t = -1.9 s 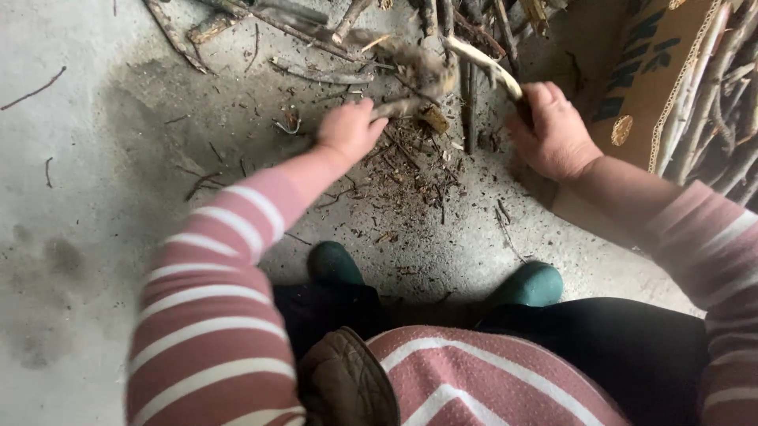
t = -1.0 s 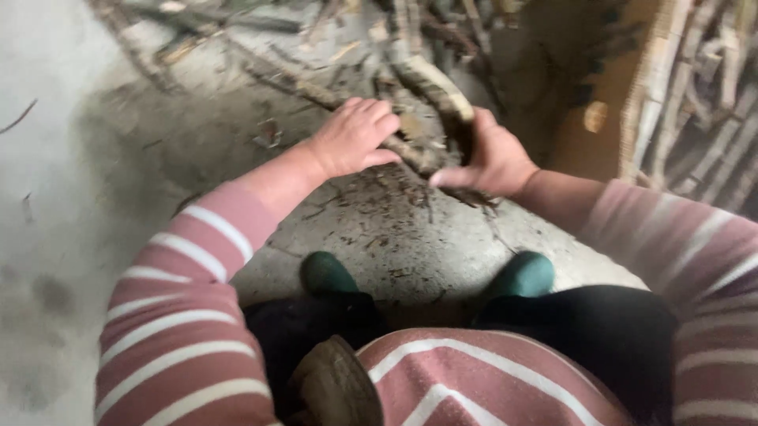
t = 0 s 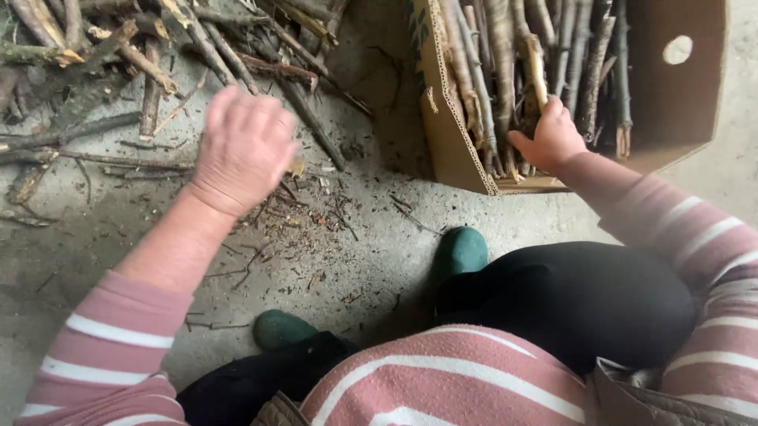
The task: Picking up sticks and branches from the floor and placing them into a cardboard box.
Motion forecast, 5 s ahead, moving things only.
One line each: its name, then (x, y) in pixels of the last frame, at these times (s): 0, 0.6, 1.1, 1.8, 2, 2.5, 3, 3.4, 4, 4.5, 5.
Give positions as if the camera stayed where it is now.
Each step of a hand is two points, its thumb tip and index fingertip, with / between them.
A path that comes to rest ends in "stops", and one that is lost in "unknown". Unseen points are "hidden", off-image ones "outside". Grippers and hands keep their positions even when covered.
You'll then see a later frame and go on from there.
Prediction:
thick crooked brown stick: (505, 73) hidden hidden hidden (487, 69) stops
long thin twig: (45, 205) (45, 205) (30, 243) (174, 227) (143, 215) (186, 184) (359, 42) hidden hidden hidden hidden
short pale grey stick: (124, 195) (124, 195) (144, 216) (289, 199) (281, 190) (262, 161) (369, 37) hidden hidden hidden hidden
small brown twigs: hidden (271, 171) (271, 171) (271, 171) (271, 171) (259, 162) (381, 156) hidden hidden hidden hidden
left hand: (296, 138)/(280, 120) (224, 171)/(230, 160) (226, 199)/(231, 188) (297, 174)/(273, 158) (282, 169)/(254, 159) (277, 158)/(251, 159) (392, 128)/(391, 125) (329, 104)/(334, 115) (271, 182)/(310, 153) (249, 171)/(249, 143) (263, 170)/(264, 155)
right hand: (513, 133)/(550, 105) (452, 118)/(448, 80) (330, 210)/(334, 195) (353, 196)/(360, 184) (348, 182)/(365, 182) (354, 146)/(363, 149) (369, 82)/(386, 71) (489, 26)/(515, 7) outside (380, 104)/(373, 101) (373, 160)/(365, 151)

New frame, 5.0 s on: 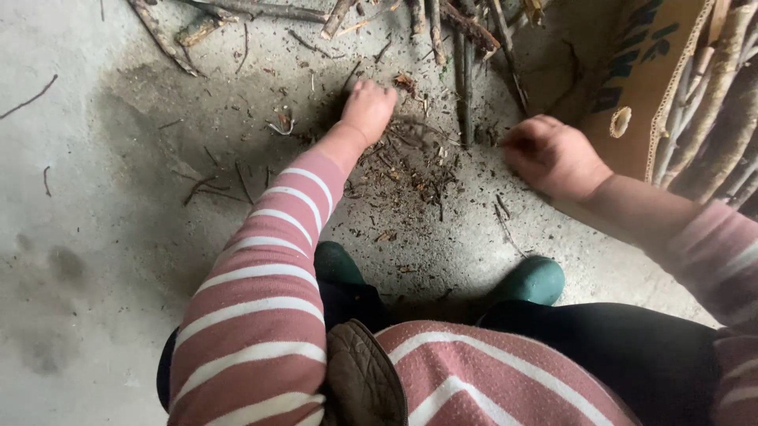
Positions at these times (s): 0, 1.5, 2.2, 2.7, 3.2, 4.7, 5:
pair of grey sticks: (426, 21) outside (451, 13) (518, 61) outside hidden hidden
straight dark grey stick: (465, 92) (465, 92) (465, 92) (465, 92) (465, 92) (498, 145) (511, 146)
left hand: (377, 115)/(385, 102) (445, 58)/(432, 64) (491, 86)/(474, 79) (540, 169)/(535, 164) (527, 184)/(525, 182) (500, 196)/(502, 181) (440, 45)/(462, 17)
right hand: (508, 158)/(502, 145) outside/(737, 13) (534, 102)/(542, 86) (484, 132)/(499, 115) outside (483, 163)/(497, 155) (500, 170)/(501, 162)

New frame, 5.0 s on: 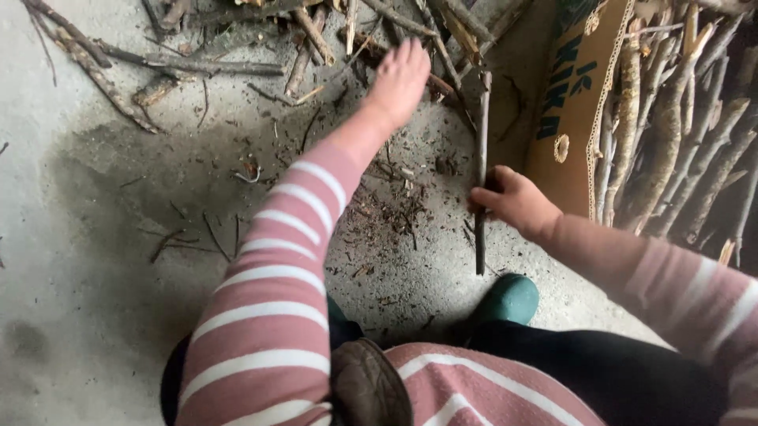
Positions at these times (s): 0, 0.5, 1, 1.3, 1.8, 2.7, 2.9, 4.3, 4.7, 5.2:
straight dark grey stick: (482, 172) (501, 184) (548, 100) (567, 125) hidden hidden hidden hidden hidden hidden
reddish rough-barked stick: (415, 71) (424, 63) (536, 96) (632, 99) (667, 41) hidden hidden hidden hidden hidden
pair of long pale branches: hidden hidden hidden hidden hidden hidden hidden (471, 76) (506, 73) (701, 81)
left hand: (403, 82)/(421, 56) (410, 64)/(430, 37) (550, 85)/(540, 65) (611, 77)/(581, 50) (510, 125)/(500, 122) (400, 185)/(398, 179) (424, 160)/(417, 160) (473, 172)/(465, 172) (492, 176)/(479, 170) (516, 171)/(533, 119)
right hand: (474, 197)/(474, 188) (491, 211)/(493, 203) (538, 135)/(537, 108) (545, 143)/(548, 110) (744, 23)/(706, 23) (541, 123)/(538, 116) (506, 147)/(506, 126) (459, 141)/(462, 131) (486, 145)/(492, 116) (622, 85)/(614, 91)

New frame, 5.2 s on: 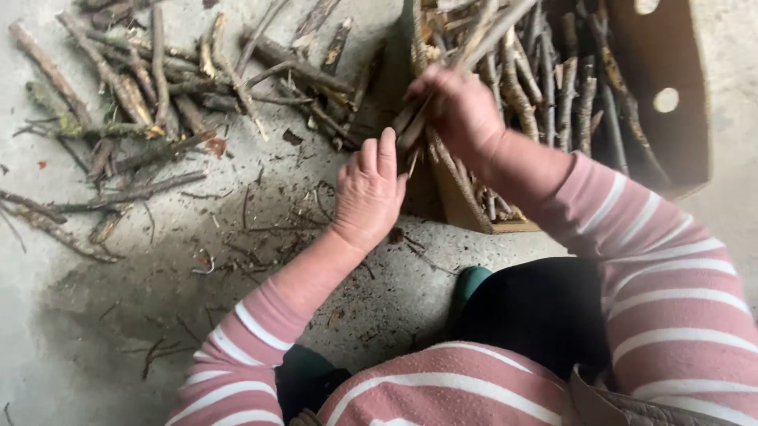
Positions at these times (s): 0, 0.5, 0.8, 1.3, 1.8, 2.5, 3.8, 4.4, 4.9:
pair of long pale branches: (474, 50) (513, 8) (578, 15) hidden hidden hidden hidden hidden hidden
mottled bent stick: (59, 234) (59, 234) (59, 234) (59, 234) (78, 261) (75, 270) (248, 194) (274, 157) (411, 91)
short dark stick: (30, 205) (30, 205) (30, 205) (30, 205) (30, 205) hidden (285, 179) (313, 160) (433, 83)
slim grey stick: (154, 189) (154, 189) (154, 189) (154, 189) (154, 189) (154, 189) (236, 201) (276, 183) (395, 89)
short greenish-grey stick: (88, 214) (88, 214) (88, 214) (88, 214) (88, 214) (88, 214) (88, 214) (135, 200) (400, 113)
left hand: (406, 173)/(386, 131) (424, 175)/(414, 157) (366, 198)/(355, 184) (127, 214)/(135, 223) (109, 263)/(109, 269) (83, 248)/(85, 262) (242, 231)/(237, 227) (152, 214)/(135, 217) (374, 161)/(380, 128)
right hand: (421, 80)/(422, 86) outside/(484, 15) (464, 13)/(467, 13) (364, 173)/(365, 165) (340, 167)/(328, 158) (216, 192)/(223, 188) (257, 201)/(258, 198) (281, 181)/(276, 179) (374, 115)/(366, 110)

